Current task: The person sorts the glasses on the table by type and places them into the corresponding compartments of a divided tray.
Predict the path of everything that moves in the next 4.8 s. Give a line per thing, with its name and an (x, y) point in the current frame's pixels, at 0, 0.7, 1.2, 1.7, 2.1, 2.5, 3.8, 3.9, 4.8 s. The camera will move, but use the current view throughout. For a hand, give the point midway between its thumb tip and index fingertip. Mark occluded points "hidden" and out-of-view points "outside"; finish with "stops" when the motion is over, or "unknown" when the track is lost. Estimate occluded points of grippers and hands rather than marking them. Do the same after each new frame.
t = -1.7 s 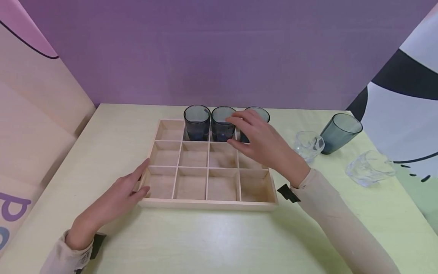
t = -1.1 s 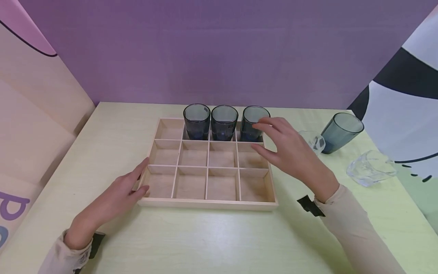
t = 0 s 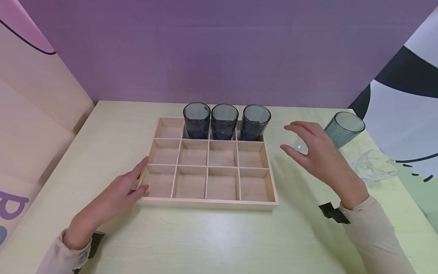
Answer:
clear faceted glass: (304, 145) (304, 145) (304, 145) (304, 145) (304, 145) (304, 145) (294, 142) (294, 142) (287, 143)
right hand: (290, 139) (306, 136) (305, 140) (305, 138) (306, 137) (307, 135) (293, 138) (293, 137) (287, 139)

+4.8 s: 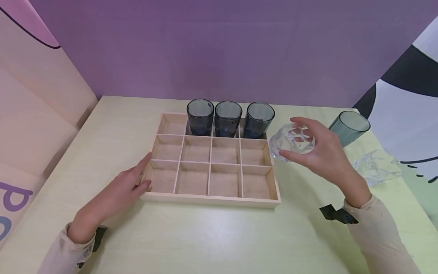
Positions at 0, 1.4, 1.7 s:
clear faceted glass: (292, 142) (244, 135) (233, 138)
right hand: (291, 138) (243, 132) (233, 134)

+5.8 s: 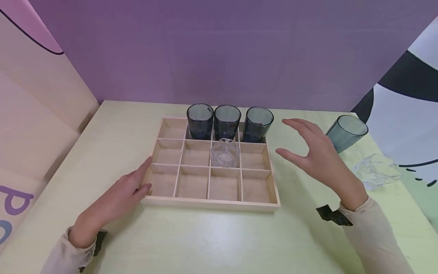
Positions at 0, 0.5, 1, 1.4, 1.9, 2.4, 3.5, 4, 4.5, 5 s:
tall blue-grey glass: (345, 134) (345, 134) (345, 134) (345, 134) (339, 135) (339, 135) (334, 135) (333, 134) (326, 132) (319, 136)
right hand: (287, 137) (317, 123) (344, 120) (349, 123) (348, 122) (348, 123) (339, 125) (338, 123) (332, 121) (325, 128)

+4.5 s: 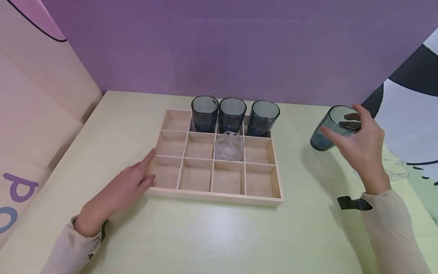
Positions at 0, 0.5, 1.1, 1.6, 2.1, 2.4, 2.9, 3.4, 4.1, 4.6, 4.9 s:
tall blue-grey glass: (335, 128) (329, 132) (326, 138) (314, 142) (298, 146) (286, 148) (260, 149) (237, 150) (207, 156) (200, 165) (198, 167)
right hand: (339, 117) (333, 124) (331, 132) (318, 136) (302, 140) (288, 142) (261, 144) (237, 146) (209, 154) (202, 163) (200, 164)

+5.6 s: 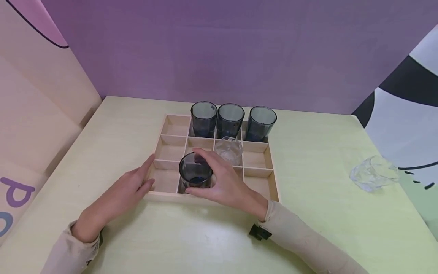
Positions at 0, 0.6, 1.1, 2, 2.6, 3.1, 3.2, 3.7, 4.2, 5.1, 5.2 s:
right hand: (198, 169) (199, 168) (214, 168) (252, 168) (288, 160) (334, 145) (340, 146) (373, 145) (394, 152) (380, 160) (381, 160)

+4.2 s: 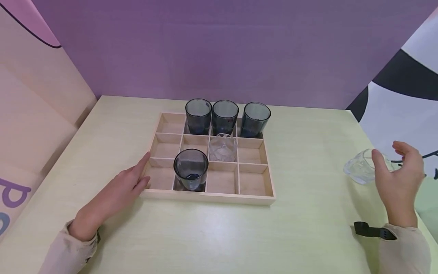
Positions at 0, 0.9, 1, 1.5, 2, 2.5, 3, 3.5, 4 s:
clear faceted glass: (367, 167) (366, 167) (366, 167) (365, 166) (366, 167) (357, 164) (349, 163) (327, 163) (313, 155)
right hand: (387, 146) (374, 154) (374, 154) (376, 155) (374, 156) (362, 155) (351, 154) (327, 155) (312, 149)

